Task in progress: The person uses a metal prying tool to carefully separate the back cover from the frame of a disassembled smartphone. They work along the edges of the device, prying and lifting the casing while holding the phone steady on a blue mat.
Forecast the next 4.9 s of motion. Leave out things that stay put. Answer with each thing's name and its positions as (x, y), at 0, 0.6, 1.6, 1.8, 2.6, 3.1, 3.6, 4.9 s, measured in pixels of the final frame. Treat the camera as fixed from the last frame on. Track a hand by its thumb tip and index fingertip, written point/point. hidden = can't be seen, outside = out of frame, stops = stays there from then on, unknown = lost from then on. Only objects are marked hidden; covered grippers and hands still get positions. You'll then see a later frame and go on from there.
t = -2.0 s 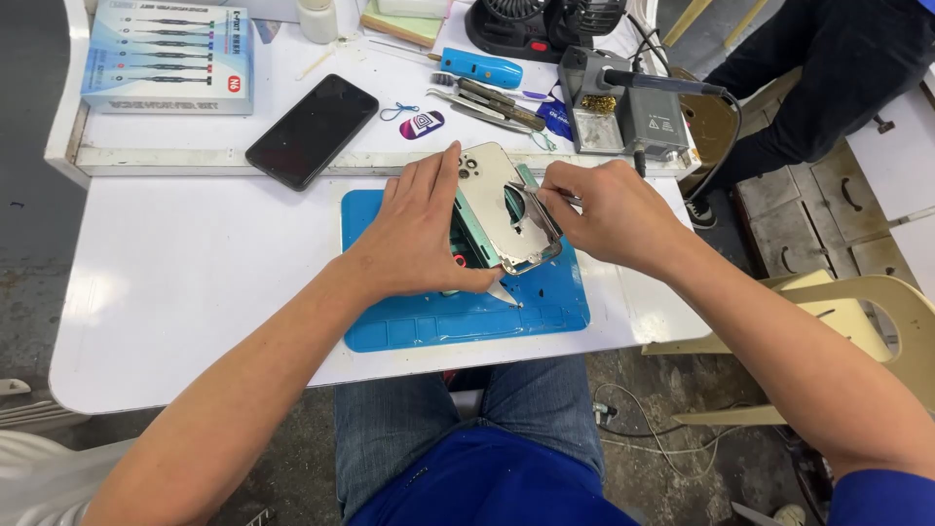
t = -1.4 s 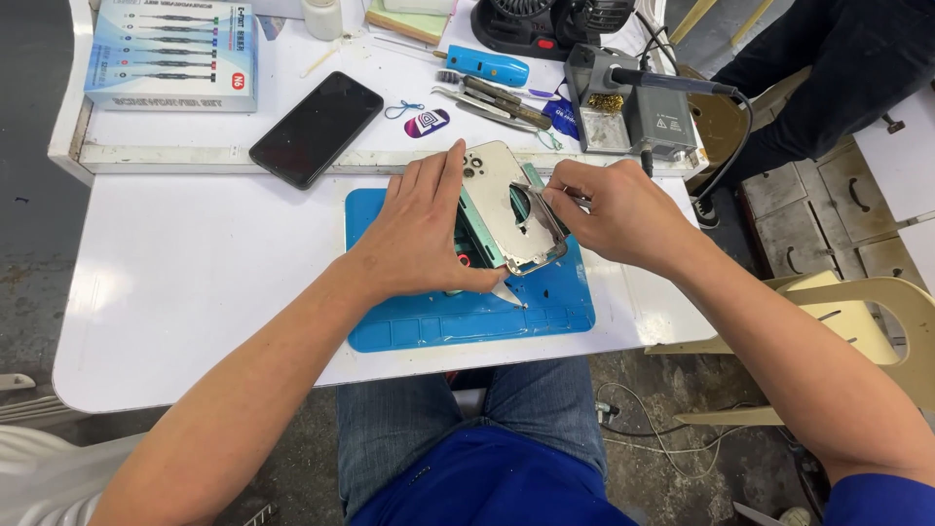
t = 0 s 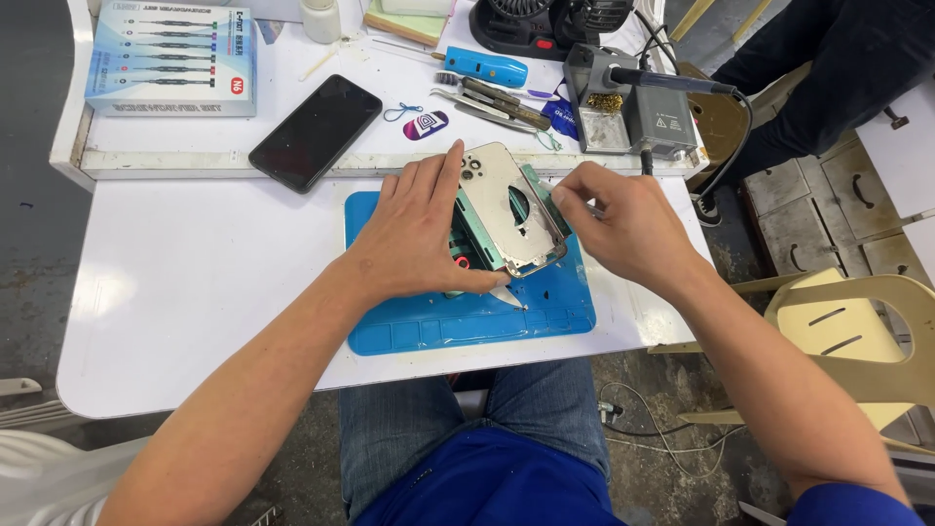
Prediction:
white smartphone clamped in green repair fixture: (503, 213) (505, 215) (508, 220) (505, 217) (519, 190) (529, 195) (510, 208) (520, 207)
thin metal prying tool: (592, 206) (629, 178) (617, 190) (601, 193) (616, 179) (633, 178) (596, 185) (614, 170)
left hand: (505, 288)/(462, 144) (466, 176)/(437, 149) (483, 212)/(437, 236) (484, 208)/(445, 236) (498, 231)/(475, 188) (491, 190)/(476, 193) (475, 186)/(459, 210) (522, 282)/(469, 123)
right hand: (568, 192)/(562, 201) (613, 170)/(608, 173) (582, 198)/(566, 199) (560, 201)/(598, 232) (576, 187)/(562, 198) (595, 180)/(590, 221) (565, 184)/(596, 228) (587, 175)/(581, 184)

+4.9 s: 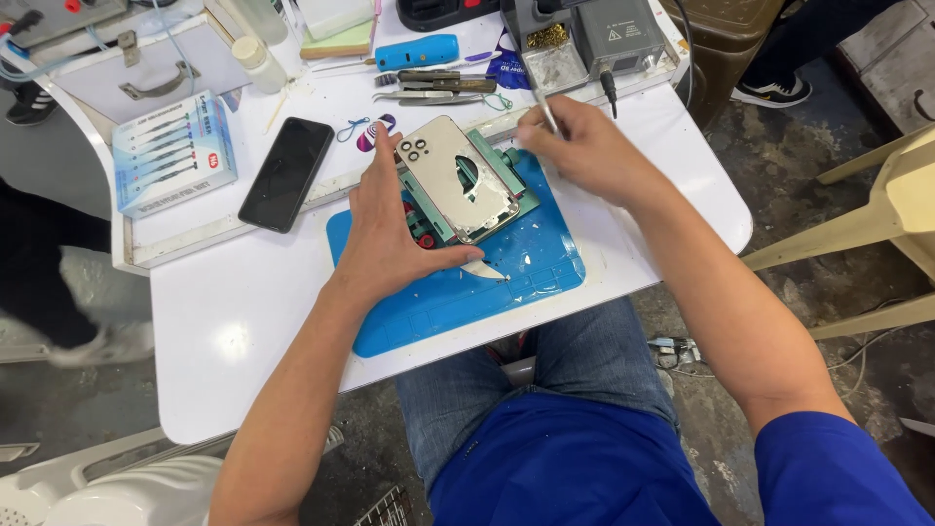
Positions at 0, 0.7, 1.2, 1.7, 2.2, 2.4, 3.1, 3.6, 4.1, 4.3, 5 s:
thin metal prying tool: (546, 113) (546, 122) (582, 67) (578, 110) (518, 155) (509, 160) (504, 155) (504, 154) (494, 158) (485, 156) (497, 153)
left hand: (482, 255)/(375, 126) (475, 259)/(375, 130) (475, 263)/(382, 124) (367, 175)/(376, 170) (470, 259)/(381, 134) (477, 261)/(382, 136) (472, 252)/(391, 143) (467, 252)/(392, 142) stops
right hand: (515, 129)/(523, 138) (530, 118)/(529, 114) (588, 87)/(579, 109) (554, 96)/(550, 116) (506, 151)/(497, 144) (501, 155)/(497, 150) (494, 155)/(497, 158) (497, 152)/(498, 158) (496, 156)/(500, 162) (499, 156)/(505, 163) (499, 158)/(489, 146)

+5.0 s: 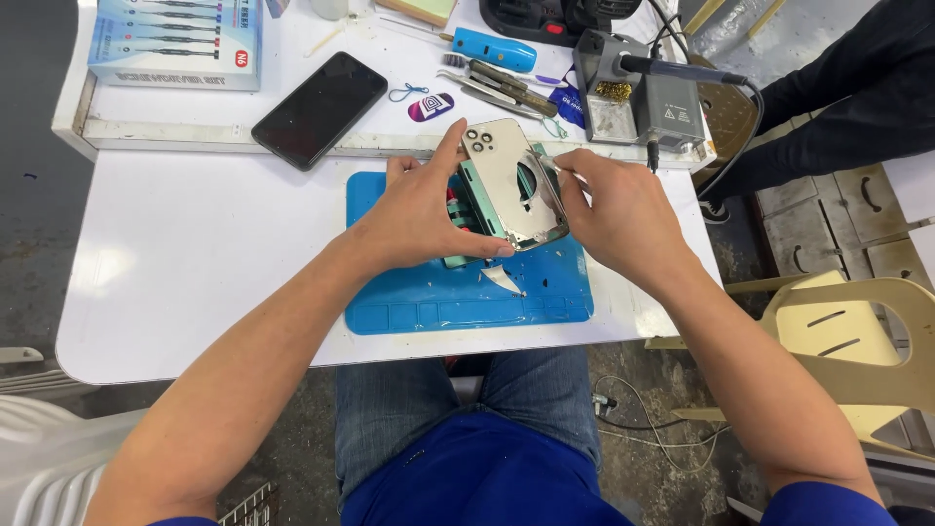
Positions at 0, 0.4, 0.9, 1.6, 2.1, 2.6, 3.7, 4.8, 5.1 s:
thin metal prying tool: (567, 174) (571, 184) (563, 180) (541, 173) (540, 170) (556, 177) (537, 168) (565, 180) (563, 179)
left hand: (512, 250)/(463, 119) (513, 260)/(460, 131) (510, 260)/(460, 133) (509, 254)/(460, 131) (508, 257)/(459, 132) (509, 255)/(459, 129) (509, 251)/(456, 126) (358, 116)/(333, 50) (399, 107)/(374, 54)
right hand: (570, 179)/(558, 165) (570, 179)/(558, 169) (570, 179)/(558, 183) (561, 182)/(552, 183) (557, 178)/(553, 178) (566, 181)/(563, 182) (553, 179)/(558, 199) (560, 177)/(574, 191) (561, 179)/(574, 191)

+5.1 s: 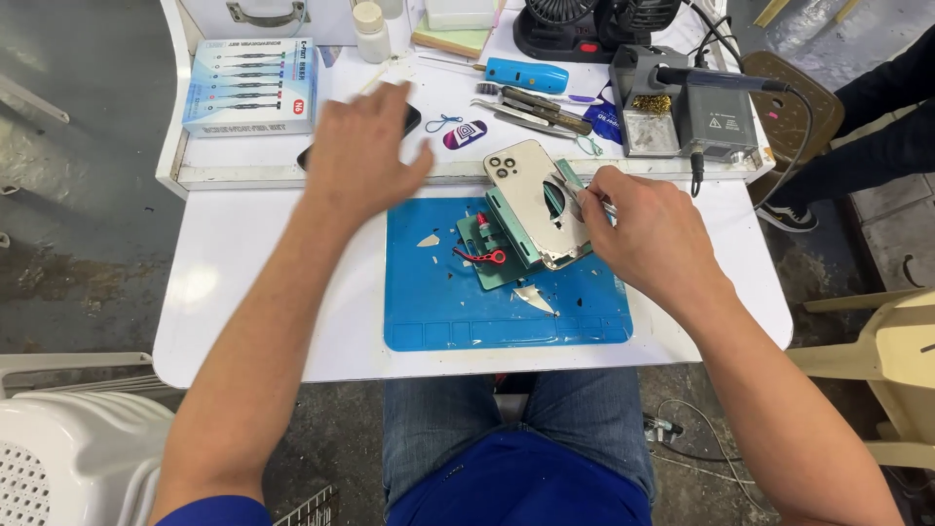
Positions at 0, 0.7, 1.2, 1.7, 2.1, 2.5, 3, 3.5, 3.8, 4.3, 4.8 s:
black smartphone: (361, 133) (361, 133) (361, 133) (361, 133) (365, 135) (296, 79) (262, 111) stops
left hand: (430, 139)/(406, 93) (545, 272)/(485, 146) (550, 269)/(483, 142) (548, 272)/(485, 140) (389, 157)/(342, 112) (322, 105)/(258, 55) (489, 186)/(463, 112) (543, 270)/(496, 144) (545, 276)/(493, 145) (539, 272)/(490, 147) (541, 269)/(490, 146)
right hand: (588, 199)/(603, 210) (600, 206)/(604, 208) (602, 202)/(610, 205) (599, 198)/(611, 199) (598, 198)/(610, 198) (602, 199)/(613, 199) (606, 203)/(612, 207) (600, 201)/(607, 208) (602, 203)/(608, 216) (599, 198)/(614, 213) (607, 199)/(620, 218)

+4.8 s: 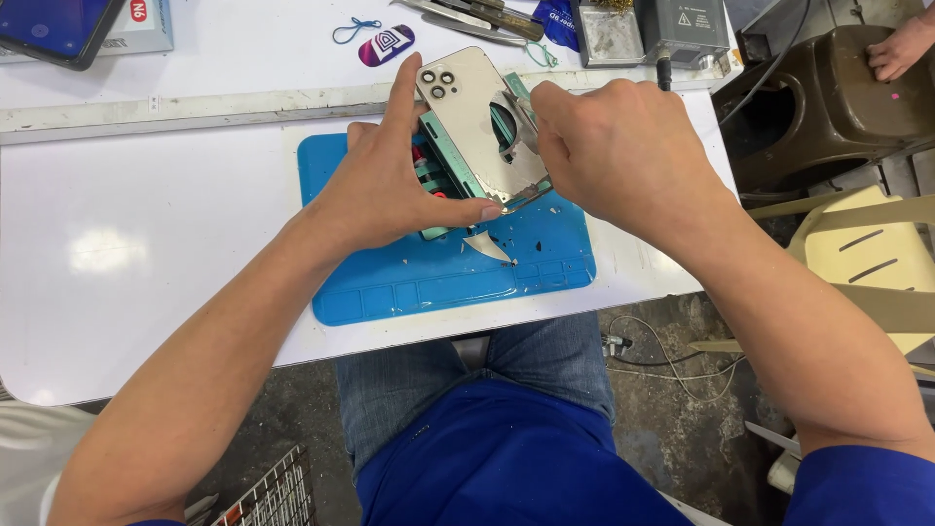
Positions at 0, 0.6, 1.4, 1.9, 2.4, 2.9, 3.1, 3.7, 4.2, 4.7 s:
thin metal prying tool: (527, 117) (523, 121) (511, 123) (507, 116) (536, 111) (536, 110) (532, 108) (518, 115) (509, 116) (527, 117)
right hand: (566, 119)/(583, 143) (564, 120)/(574, 139) (564, 147)/(543, 113) (559, 136)/(539, 98) (557, 121)/(559, 119) (558, 120)/(570, 128) (557, 116)/(574, 130) (561, 121)/(570, 137) (559, 139)/(547, 106) (564, 122)/(582, 140)

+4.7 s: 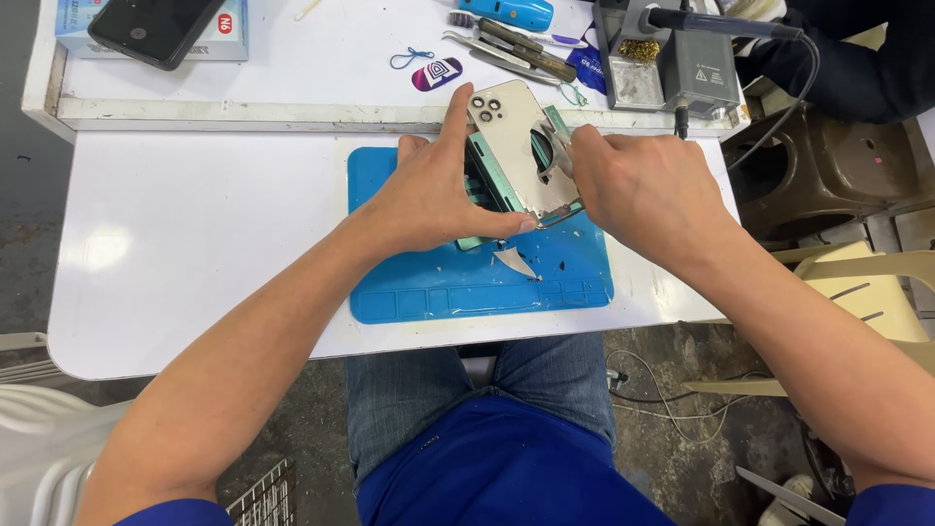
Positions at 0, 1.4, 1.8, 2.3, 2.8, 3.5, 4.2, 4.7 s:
right hand: (594, 156)/(610, 173) (585, 152)/(607, 171) (593, 152)/(606, 169) (588, 150)/(599, 169) (578, 151)/(604, 172) (594, 163)/(585, 166) (598, 156)/(598, 165) (597, 155)/(601, 171)

